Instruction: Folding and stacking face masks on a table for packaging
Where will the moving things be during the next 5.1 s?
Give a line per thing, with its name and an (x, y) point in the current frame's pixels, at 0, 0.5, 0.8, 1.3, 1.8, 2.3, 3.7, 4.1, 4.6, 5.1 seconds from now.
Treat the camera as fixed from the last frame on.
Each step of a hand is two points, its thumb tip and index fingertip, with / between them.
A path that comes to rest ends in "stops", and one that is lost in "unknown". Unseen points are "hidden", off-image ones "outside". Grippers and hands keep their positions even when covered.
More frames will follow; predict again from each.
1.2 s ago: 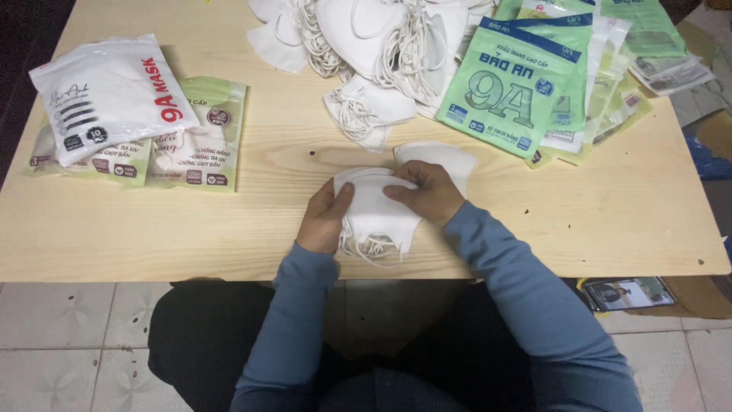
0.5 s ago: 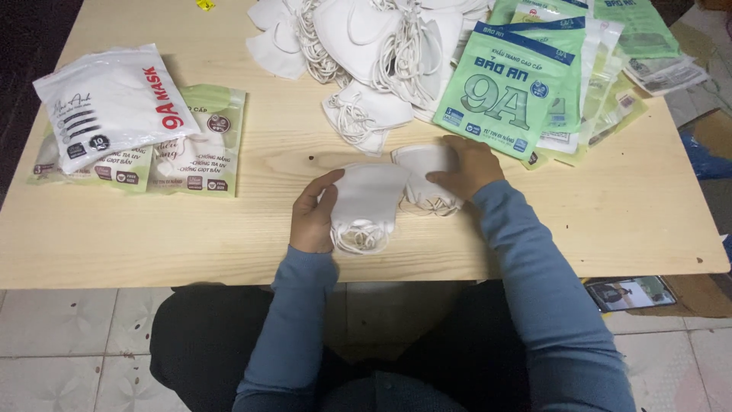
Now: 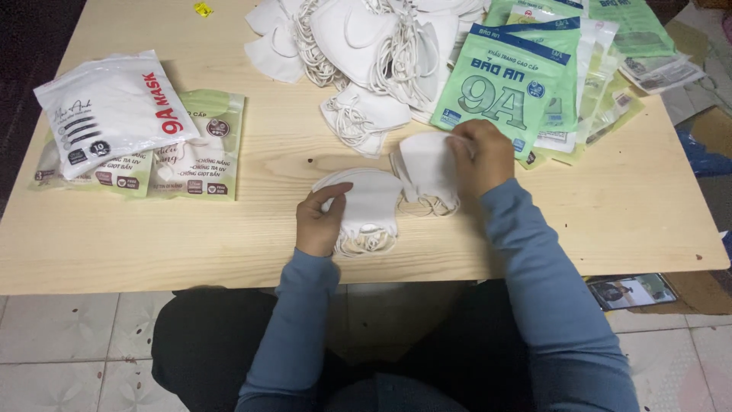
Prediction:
folded white face mask: (430, 166) (379, 212) (372, 206) (366, 204) (364, 201) hidden hidden hidden hidden hidden
folded white face mask: hidden (419, 164) (419, 164) (422, 174) (424, 172) (386, 199) hidden hidden hidden hidden
folded white face mask: hidden hidden hidden hidden hidden hidden (398, 193) (377, 215) (363, 202) (365, 205)
left hand: (343, 197)/(348, 184) (351, 187)/(356, 187) (345, 188)/(351, 187) (337, 188)/(340, 184) (330, 190)/(338, 176) (333, 189)/(345, 179) (340, 187)/(353, 181) (349, 190)/(356, 180) (335, 191)/(334, 172) (342, 199)/(348, 186)
right hand: (452, 139)/(454, 135) (392, 187)/(393, 180) (418, 164)/(418, 157) (431, 174)/(439, 143) (446, 150)/(443, 137) (413, 170)/(413, 153) (417, 170)/(422, 163) (398, 179)/(400, 174) (430, 174)/(442, 141) (434, 145)/(439, 143)

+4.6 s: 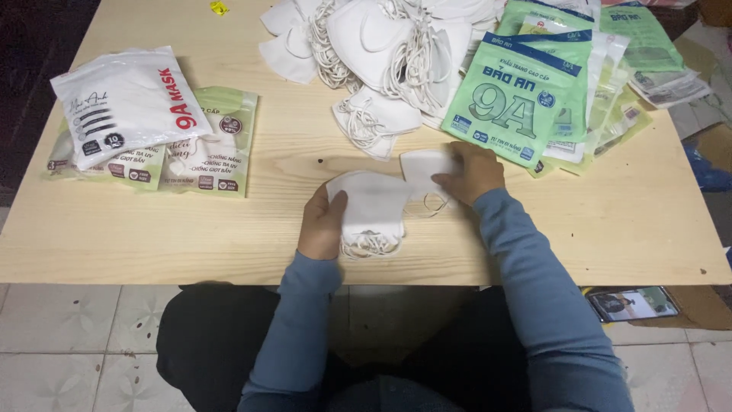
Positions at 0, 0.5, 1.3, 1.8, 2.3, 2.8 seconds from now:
folded white face mask: (428, 173) (431, 155) (370, 214) (382, 212) stops
small bunch of white masks: (376, 118) (376, 118) (376, 118) (376, 119) (430, 169) (458, 167)
left hand: (346, 191)/(345, 172) (352, 200)/(358, 187) (349, 194)/(353, 189) (353, 197)/(355, 192) (362, 197)/(361, 193) (360, 188)/(355, 187)
right hand: (439, 179)/(452, 146) (445, 150)/(450, 148) (412, 164)/(418, 158) (407, 111)/(409, 120) (446, 145)/(445, 136) (484, 150)/(487, 137)

